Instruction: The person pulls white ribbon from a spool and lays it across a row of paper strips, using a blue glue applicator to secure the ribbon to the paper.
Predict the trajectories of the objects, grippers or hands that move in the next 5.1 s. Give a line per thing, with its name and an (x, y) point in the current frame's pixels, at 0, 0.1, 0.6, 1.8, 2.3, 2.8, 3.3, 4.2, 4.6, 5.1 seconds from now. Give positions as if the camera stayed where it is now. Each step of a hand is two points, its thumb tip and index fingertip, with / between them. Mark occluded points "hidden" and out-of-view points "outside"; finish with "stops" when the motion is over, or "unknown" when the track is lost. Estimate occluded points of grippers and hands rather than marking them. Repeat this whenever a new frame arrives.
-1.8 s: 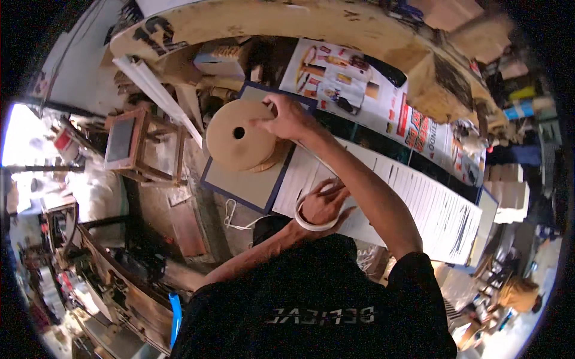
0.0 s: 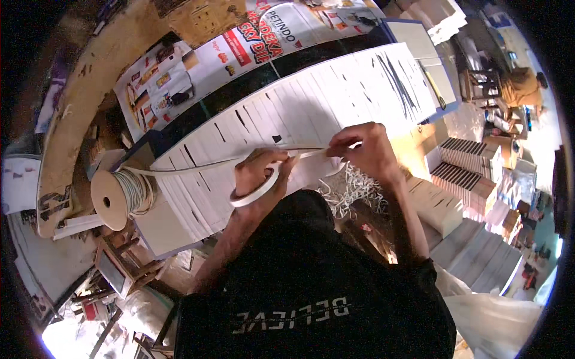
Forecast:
white tape roll: (256, 187) (261, 183) (266, 175) (271, 186) (255, 190) (258, 193) (229, 198) (237, 207) (232, 195) (245, 184)
white ribbon: (305, 150) (310, 148) (311, 143) (311, 146) (305, 147) (287, 149) (273, 154) (256, 158) (283, 145) (295, 144)
left hand: (289, 160)/(285, 158) (295, 153)/(288, 153) (299, 145)/(292, 144) (305, 157)/(300, 147) (284, 153)/(279, 154) (283, 157)/(277, 152) (250, 160)/(244, 161) (255, 175)/(251, 164) (266, 161)/(251, 149) (271, 147)/(266, 147)
right hand: (335, 152)/(331, 143) (337, 151)/(333, 144) (336, 143)/(334, 137) (338, 143)/(338, 132) (339, 137)/(341, 133) (309, 154)/(304, 142) (305, 149)/(304, 143) (281, 162)/(272, 146) (312, 146)/(315, 142) (324, 145)/(325, 141)

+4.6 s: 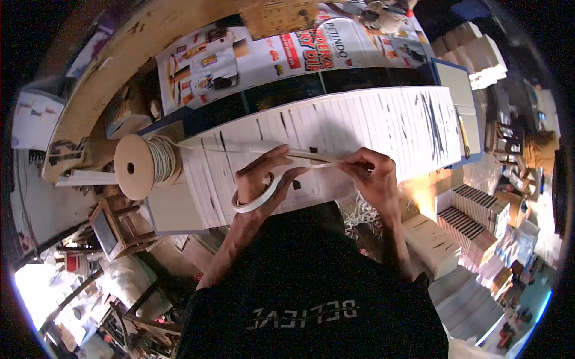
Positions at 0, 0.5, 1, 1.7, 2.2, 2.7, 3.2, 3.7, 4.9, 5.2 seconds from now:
cardboard ribbon spool: (145, 166) (145, 166) (145, 166) (145, 166) (145, 166) (145, 166) (147, 170) (147, 187) stops
white tape roll: (254, 193) (269, 186) (273, 188) (222, 173) (231, 176) (237, 181) (251, 182) (243, 199) (289, 176) (287, 179)
white ribbon: (314, 157) (325, 158) (323, 158) (289, 153) (289, 152) (273, 147) (247, 154) (247, 159) (346, 154) (344, 155)
left hand: (295, 168)/(284, 153) (302, 156)/(298, 155) (304, 155)/(301, 154) (261, 150)/(255, 147) (263, 145)/(258, 148) (259, 152)/(260, 143) (273, 161)/(267, 149) (266, 182)/(266, 170) (323, 154)/(321, 150) (324, 155)/(319, 156)
right hand: (342, 165)/(345, 161) (351, 166)/(353, 162) (351, 162)/(354, 159) (326, 156)/(326, 153) (328, 158)/(326, 154) (293, 146)/(286, 137) (178, 175)/(125, 169) (151, 136)/(182, 119) (374, 159)/(380, 159) (374, 159)/(383, 160)

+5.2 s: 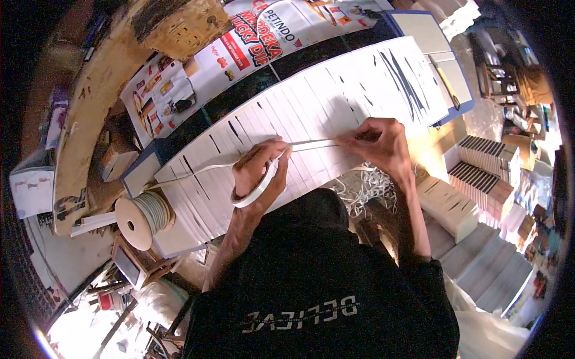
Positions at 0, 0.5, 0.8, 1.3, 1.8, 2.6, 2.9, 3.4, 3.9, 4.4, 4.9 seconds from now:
white tape roll: (256, 184) (265, 189) (262, 183) (265, 188) (267, 187) (227, 188) (230, 189) (221, 199) (196, 195) (199, 196) (203, 200)
white ribbon: (310, 144) (314, 143) (316, 142) (315, 143) (311, 148) (281, 149) (282, 148) (258, 155) (243, 156) stops
left hand: (288, 150)/(282, 153) (297, 160)/(293, 154) (300, 152)/(289, 153) (300, 152)/(295, 149) (295, 154)/(292, 154) (253, 151)/(247, 153) (253, 151)/(248, 152) (244, 163)/(237, 156) (217, 163)/(211, 163) (218, 164)/(212, 166) (219, 167)/(211, 171)
right hand: (345, 139)/(357, 137) (345, 139)/(360, 138) (348, 139)/(359, 137) (350, 138)/(358, 136) (334, 139)/(339, 135) (316, 142)/(321, 139) (317, 142)/(319, 138) (277, 146)/(273, 142) (273, 147)/(272, 143) (274, 147)/(274, 142) (276, 145)/(277, 140)

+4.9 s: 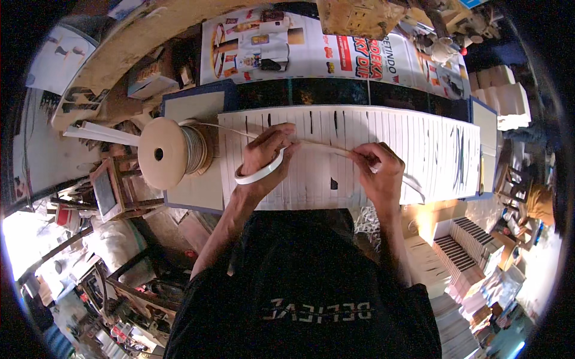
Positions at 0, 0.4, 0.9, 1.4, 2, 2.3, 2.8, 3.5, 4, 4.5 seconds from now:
white tape roll: (261, 167) (262, 168) (257, 173) (229, 160) (231, 163) (233, 164) (223, 156) (240, 153) (260, 174) (258, 183)
white ribbon: (323, 147) (324, 147) (304, 143) (294, 140) (292, 141) (287, 138) (335, 153) (431, 192) (428, 185) (250, 144)
left hand: (294, 144)/(286, 144) (296, 142)/(291, 141) (286, 146)/(290, 136) (261, 141)/(257, 134) (263, 138)/(256, 139) (262, 138)/(256, 139) (253, 134)/(247, 135) (274, 138)/(263, 137) (290, 159)/(284, 155) (289, 159)/(285, 151)
right hand: (354, 153)/(359, 150) (356, 155)/(359, 151) (323, 142)/(320, 134) (321, 144)/(327, 141) (321, 146)/(326, 141) (299, 136)/(309, 128) (367, 172)/(382, 163) (500, 229)/(502, 226) (515, 214)/(520, 209) (308, 160)/(308, 143)

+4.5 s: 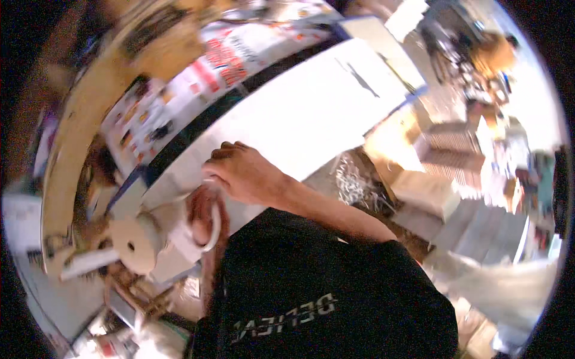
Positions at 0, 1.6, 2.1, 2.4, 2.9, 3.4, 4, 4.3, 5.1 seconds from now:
white tape roll: (205, 227) (192, 223) (198, 220) (202, 222) (206, 222) (200, 226) (202, 222) (201, 221) (203, 250)
white ribbon: (180, 201) (225, 175) (225, 174) (225, 175) (214, 179) (248, 165) (216, 179) (217, 178) (186, 198)
yellow utility knife: hidden hidden hidden hidden hidden (399, 77) (238, 190) (224, 197) (172, 218)
left hand: (216, 193)/(209, 188) (209, 189)/(207, 185) (213, 180)/(207, 186) (213, 182)/(207, 186) (214, 189)/(213, 181) (212, 189)/(209, 184) (215, 192)/(209, 184) (216, 191)/(211, 184) (232, 253)/(235, 236)
right hand: (220, 185)/(210, 173) (266, 159)/(272, 154) (262, 160)/(274, 153) (264, 159)/(273, 151) (230, 180)/(229, 167) (408, 76)/(415, 70) (263, 203)/(260, 193) (244, 216)/(248, 207) (194, 250)/(197, 221)

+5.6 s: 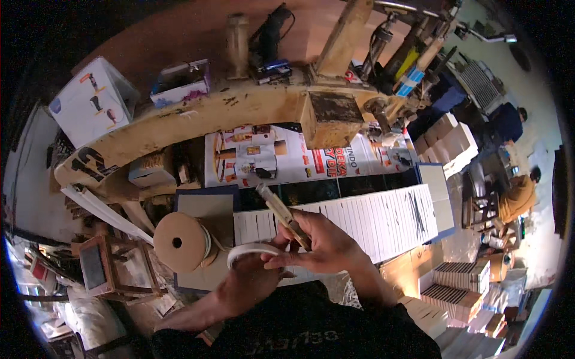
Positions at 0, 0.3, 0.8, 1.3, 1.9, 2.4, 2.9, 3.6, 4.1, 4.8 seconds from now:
cardboard ribbon spool: (184, 242) (184, 242) (184, 242) (184, 242) (184, 242) (184, 242) (184, 242) (184, 242) (184, 242) (211, 175)
white tape roll: (255, 257) (263, 241) (353, 101) hidden hidden hidden hidden hidden hidden (350, 106)
white ribbon: (297, 239) (297, 239) (297, 239) (311, 248) (303, 251) (303, 252) (299, 250) (303, 251) (322, 251) (362, 246)
yellow utility knife: (284, 215) (266, 192) (397, 79) (323, 257) (318, 279) (300, 276) (301, 274) (300, 280) (358, 254) (381, 256)
left hand: (290, 273)/(289, 250) (281, 265)/(280, 238) (253, 248)/(244, 222) (292, 254)/(291, 248) (288, 252)/(318, 256) (286, 256)/(309, 256) (289, 255)/(311, 257) (292, 256)/(313, 254) (294, 258)/(324, 252) (223, 197)/(198, 151)
right hand: (272, 263)/(288, 238) (264, 222)/(276, 207) (368, 92)/(385, 93) (327, 270)/(325, 269) (317, 285)/(319, 290) (298, 292)/(300, 283) (298, 287)/(302, 283) (295, 295)/(303, 290) (348, 255)/(356, 251) (372, 258)/(375, 257)

